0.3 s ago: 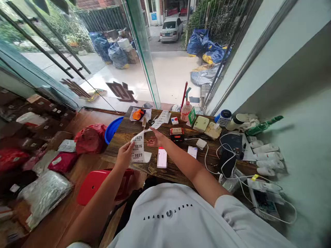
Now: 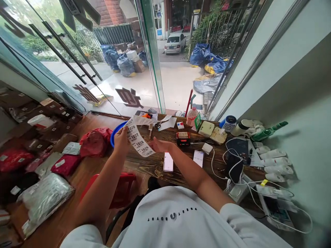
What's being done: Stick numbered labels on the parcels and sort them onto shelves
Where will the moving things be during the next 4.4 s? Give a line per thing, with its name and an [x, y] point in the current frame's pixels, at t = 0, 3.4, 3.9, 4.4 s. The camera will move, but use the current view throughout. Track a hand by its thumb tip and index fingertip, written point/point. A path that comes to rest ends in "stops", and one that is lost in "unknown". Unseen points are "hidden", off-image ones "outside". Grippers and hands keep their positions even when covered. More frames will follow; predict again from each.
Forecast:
long strip of numbered labels: [138, 137] hidden [187, 138] [186, 146]
small white label roll: hidden hidden [236, 136] [212, 135]
right hand: [152, 135]/[142, 148] [284, 143]/[281, 143] [238, 141]/[248, 136] [210, 137]/[214, 134]

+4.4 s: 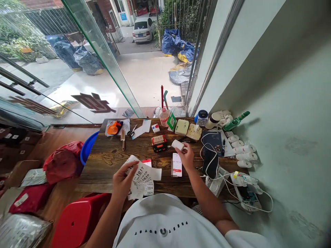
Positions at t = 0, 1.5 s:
long strip of numbered labels: [141, 178] outside
left hand: [137, 167]/[137, 163] outside
right hand: [176, 149]/[180, 144] outside

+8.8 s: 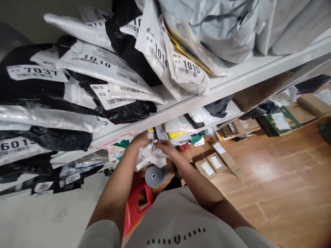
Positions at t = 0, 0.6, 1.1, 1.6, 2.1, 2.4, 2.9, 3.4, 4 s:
long strip of numbered labels: [158, 156] [153, 153] [152, 151] [152, 162] [157, 162] [158, 164] [155, 172] [155, 167] [146, 172]
white plastic parcel: [145, 153] [144, 155] [146, 151] [140, 147] stops
left hand: [153, 141]/[153, 135] [147, 143]/[145, 133] [146, 143]/[144, 133] [149, 155]/[151, 155] [153, 162]/[156, 156] [161, 164]/[160, 165] [156, 163]/[156, 168] [151, 168]/[152, 173] [142, 167]/[144, 172]
right hand: [154, 143]/[156, 143] [147, 137]/[149, 133] [148, 135]/[149, 133] [156, 142]/[158, 141] [165, 144]/[163, 144] [165, 147]/[164, 147] [157, 162]/[152, 159] [153, 157]/[155, 157] [149, 155]/[146, 149]

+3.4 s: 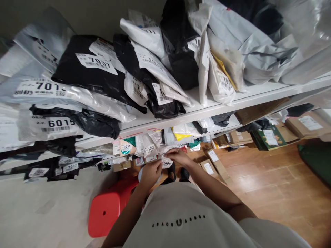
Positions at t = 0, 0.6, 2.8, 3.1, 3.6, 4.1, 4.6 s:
long strip of numbered labels: [165, 163] [157, 167] [176, 153] [183, 151] [186, 155] [180, 157] [169, 157]
white plastic parcel: [148, 144] [148, 144] [161, 149] [162, 154] [163, 156] [158, 150] [158, 150]
left hand: [162, 164]/[162, 169] [154, 162]/[154, 167] [165, 130]/[164, 130] [164, 140]/[162, 129] [167, 144]/[163, 137] [177, 149]/[177, 151] [167, 138]/[167, 134]
right hand: [165, 153]/[165, 154] [161, 151]/[158, 146] [181, 148]/[178, 150] [189, 141]/[188, 142] [190, 148]/[192, 147] [185, 149]/[190, 150] [167, 137]/[167, 139]

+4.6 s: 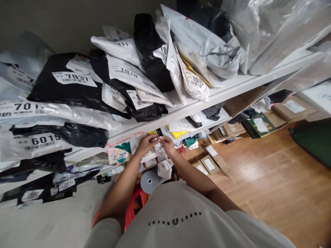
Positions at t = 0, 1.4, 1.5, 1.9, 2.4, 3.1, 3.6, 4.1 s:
long strip of numbered labels: [162, 158] [167, 158] [168, 157] [170, 152] [169, 151] [167, 148] [169, 152] [178, 156]
yellow and white parcel: [153, 134] hidden hidden [157, 140] [154, 141] [151, 142] hidden hidden
left hand: [158, 139]/[158, 136] [159, 135]/[161, 133] [162, 134]/[164, 131] [169, 131]/[167, 131] [167, 137]/[166, 138] [164, 137]/[166, 140] [166, 136]/[166, 136] [167, 137]/[170, 137]
right hand: [158, 139]/[160, 141] [166, 150]/[169, 155] unknown

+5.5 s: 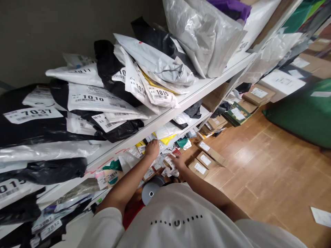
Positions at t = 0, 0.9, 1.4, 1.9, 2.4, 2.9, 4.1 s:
long strip of numbered labels: hidden [171, 154] [173, 153] [173, 148] [171, 150] [172, 153] [190, 134]
left hand: [157, 145]/[158, 143] [165, 138]/[164, 136] [164, 138]/[165, 138] [163, 140]/[164, 140] [167, 137]/[166, 138] [167, 138]/[166, 137] [181, 125]/[183, 123]

